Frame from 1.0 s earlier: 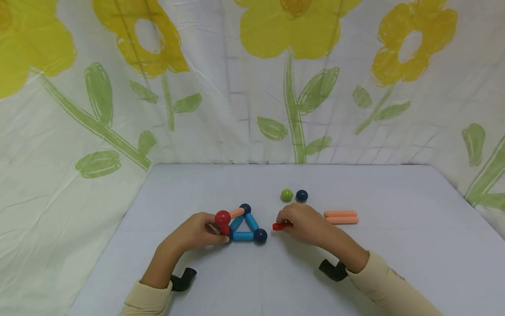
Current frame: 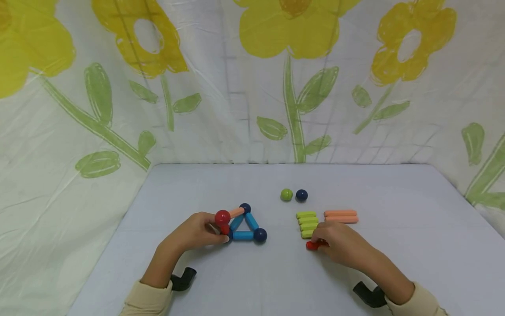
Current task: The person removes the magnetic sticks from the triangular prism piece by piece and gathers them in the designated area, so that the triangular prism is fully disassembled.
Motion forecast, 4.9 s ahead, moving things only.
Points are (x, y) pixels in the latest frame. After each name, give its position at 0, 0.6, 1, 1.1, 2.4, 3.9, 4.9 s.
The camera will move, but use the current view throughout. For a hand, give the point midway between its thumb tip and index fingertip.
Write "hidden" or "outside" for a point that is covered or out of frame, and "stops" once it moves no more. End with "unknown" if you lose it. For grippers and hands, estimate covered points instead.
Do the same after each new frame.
red magnetic ball: (223, 217) (223, 217) (223, 217) (223, 217) (241, 200) (314, 195) (316, 196)
right hand: (312, 249) (311, 247) (306, 240) (295, 237) (229, 204) (309, 195) (235, 213)

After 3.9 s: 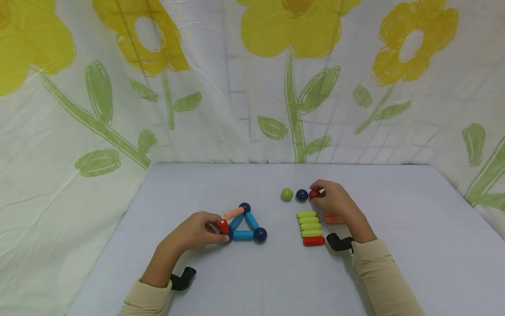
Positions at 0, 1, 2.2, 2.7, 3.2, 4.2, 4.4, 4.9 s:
long peach magnetic stick: (234, 213) (233, 213) (267, 212) (285, 210) (339, 227) (340, 226) (341, 226) (346, 226)
right hand: (310, 195) (235, 213) (266, 214) (287, 212) (339, 228) (336, 226) (306, 224) (221, 235)

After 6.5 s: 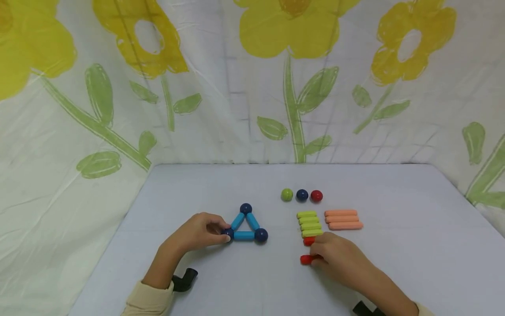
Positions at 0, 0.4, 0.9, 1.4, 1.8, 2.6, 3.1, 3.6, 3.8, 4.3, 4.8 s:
short red magnetic stick: (309, 260) (314, 252) (311, 248) (313, 248) stops
dark blue magnetic ball: (261, 235) (261, 235) (261, 235) (261, 237) (266, 243) (329, 189) (329, 195) stops
right hand: (309, 264) (314, 255) (305, 251) (257, 243) (260, 248) (323, 191) (324, 196) (321, 187) (312, 187) (254, 223) (261, 233)

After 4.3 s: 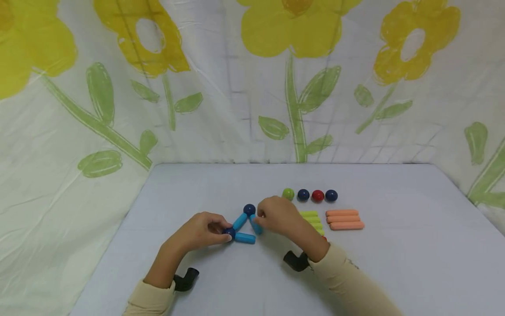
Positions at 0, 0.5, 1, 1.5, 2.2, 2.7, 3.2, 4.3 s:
short light blue magnetic stick: (256, 226) (259, 230) (280, 258) (311, 268) (312, 257) hidden hidden (317, 256)
short light blue magnetic stick: (245, 238) (245, 238) (245, 238) (245, 238) (245, 238) (245, 238) (243, 241) (315, 281)
right hand: (255, 223) (262, 232) (284, 259) (314, 271) (312, 260) (262, 240) (244, 244) (317, 286)

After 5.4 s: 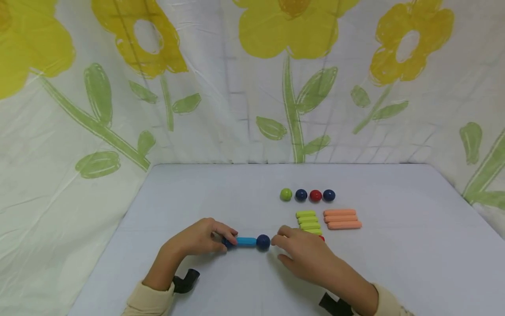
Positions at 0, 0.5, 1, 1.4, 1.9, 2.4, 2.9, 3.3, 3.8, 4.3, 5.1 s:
dark blue magnetic ball: (263, 242) (264, 251) (310, 200) (341, 192) (341, 197) stops
short light blue magnetic stick: (246, 241) (246, 246) (246, 245) (246, 245) (246, 245) (246, 243) (247, 241) (244, 245) (286, 292) (321, 279) (324, 272)
right hand: (272, 253) (260, 252) (301, 204) (335, 191) (336, 196) (331, 190) (261, 236) (246, 244) (285, 292) (322, 282) (318, 274)

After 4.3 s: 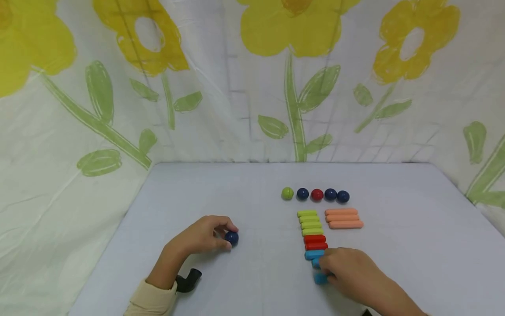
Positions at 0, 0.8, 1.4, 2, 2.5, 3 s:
dark blue magnetic ball: (231, 238) (232, 238) (232, 237) (235, 241) (281, 275) (315, 222)
right hand: (323, 281) (319, 274) (311, 269) (307, 269) (270, 276) (303, 233)

